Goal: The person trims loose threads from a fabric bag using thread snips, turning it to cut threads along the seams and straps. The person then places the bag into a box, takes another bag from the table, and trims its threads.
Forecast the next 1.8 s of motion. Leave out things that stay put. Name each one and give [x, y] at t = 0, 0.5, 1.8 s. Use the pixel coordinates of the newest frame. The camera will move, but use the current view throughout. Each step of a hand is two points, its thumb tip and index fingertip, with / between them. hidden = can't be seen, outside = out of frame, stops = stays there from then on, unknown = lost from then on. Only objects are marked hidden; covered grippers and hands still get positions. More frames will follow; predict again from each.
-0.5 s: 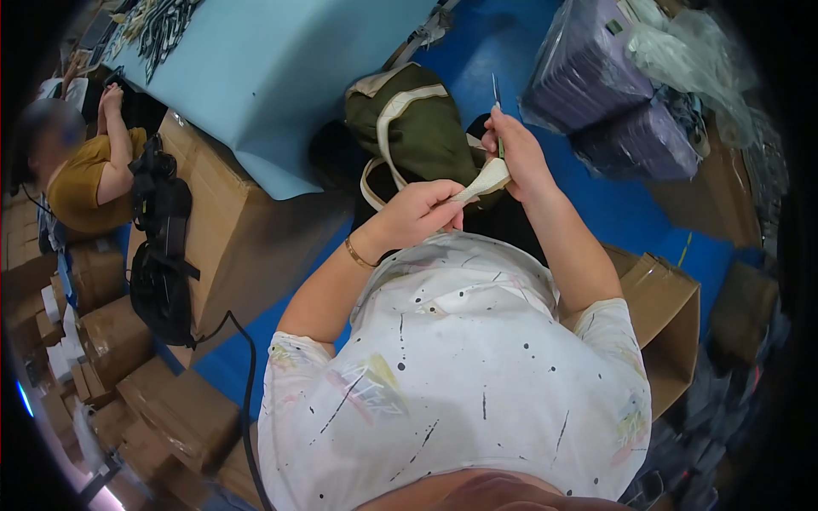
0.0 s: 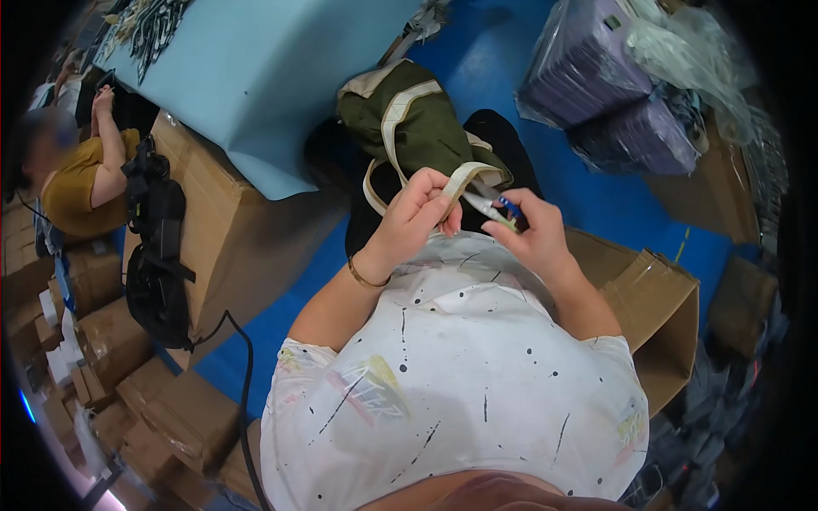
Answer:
thread snips with blue handle: [498, 208] [495, 213] [523, 184]
right hand: [487, 222]/[499, 198] [487, 227]/[499, 205] [503, 202]/[515, 192]

